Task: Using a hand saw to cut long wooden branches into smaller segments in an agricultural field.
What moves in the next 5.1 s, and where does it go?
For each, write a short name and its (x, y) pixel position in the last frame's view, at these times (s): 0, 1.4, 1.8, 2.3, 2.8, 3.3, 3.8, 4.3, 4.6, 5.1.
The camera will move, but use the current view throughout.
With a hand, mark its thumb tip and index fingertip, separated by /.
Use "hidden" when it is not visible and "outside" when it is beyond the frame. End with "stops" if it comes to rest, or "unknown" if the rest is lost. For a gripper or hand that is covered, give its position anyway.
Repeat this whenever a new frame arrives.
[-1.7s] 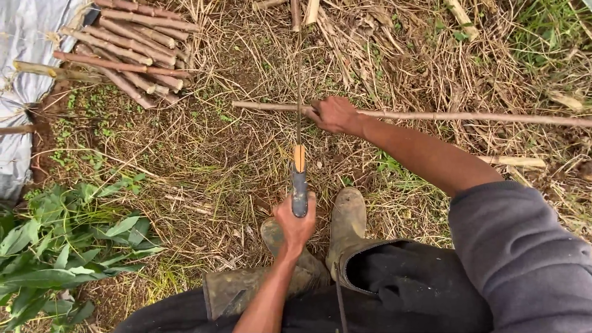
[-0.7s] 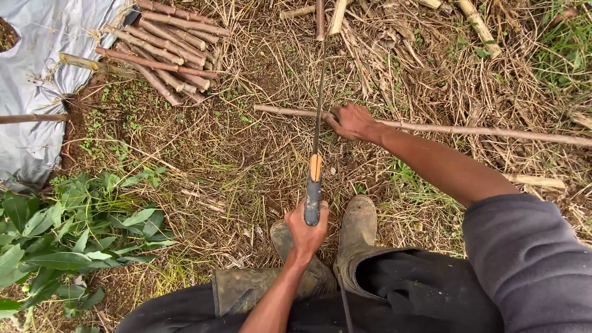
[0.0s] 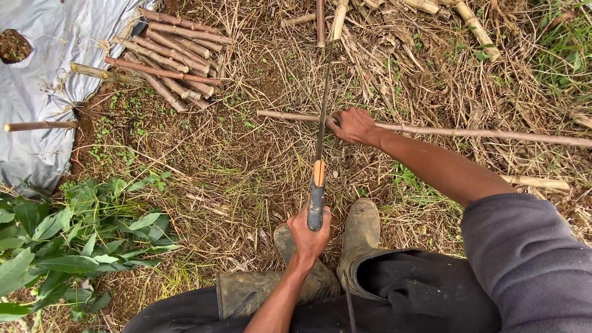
hand saw with orange and grey handle: (318, 168) (312, 176) (312, 159) (313, 158) (308, 157) (309, 168) (309, 176) (310, 158) (307, 171) (306, 170)
left hand: (325, 211)/(323, 215) (318, 222)/(318, 231) (314, 202)/(313, 208) (316, 199)/(316, 207) (310, 198)/(310, 207) (313, 210)/(313, 218) (315, 220)/(315, 228) (315, 203)/(313, 210) (315, 213)/(313, 220) (314, 213)/(311, 224)

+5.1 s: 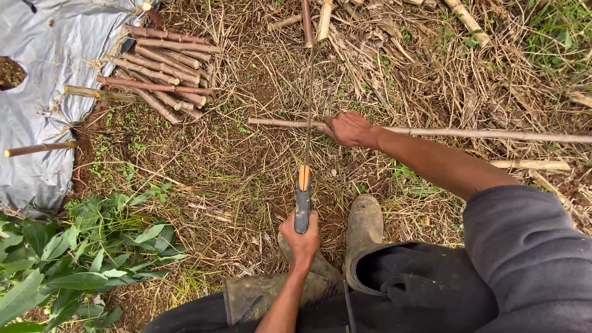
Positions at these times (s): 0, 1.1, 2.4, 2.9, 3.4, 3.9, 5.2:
hand saw with orange and grey handle: (303, 172) (302, 150) (305, 154) (300, 156) (301, 157) (303, 169) (303, 165)
long thin wooden branch: (422, 131) (430, 125) (431, 126) (435, 124) (441, 127) (432, 121) (426, 113)
left hand: (315, 214)/(313, 225) (308, 195)/(307, 199) (309, 196)/(309, 206) (306, 199)/(306, 204) (306, 200)/(307, 208) (312, 209)/(312, 216) (310, 209)/(309, 215)
right hand: (324, 125)/(333, 130) (327, 121)/(336, 127) (324, 120)/(332, 125) (324, 119)/(332, 125) (321, 125)/(331, 132) (320, 117)/(332, 124) (326, 106)/(337, 108)

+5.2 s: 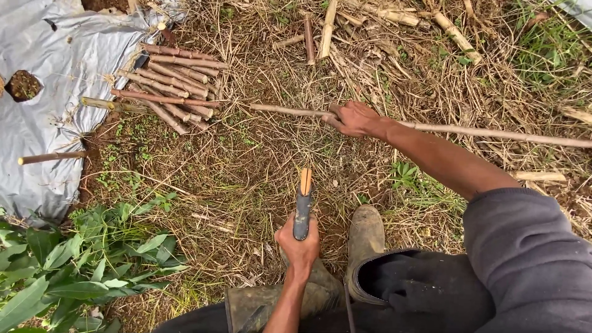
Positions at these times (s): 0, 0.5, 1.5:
long thin wooden branch: (423, 127) (421, 136) (418, 142)
right hand: (328, 119)/(338, 122) (328, 129)/(337, 130) (320, 138)/(332, 141)

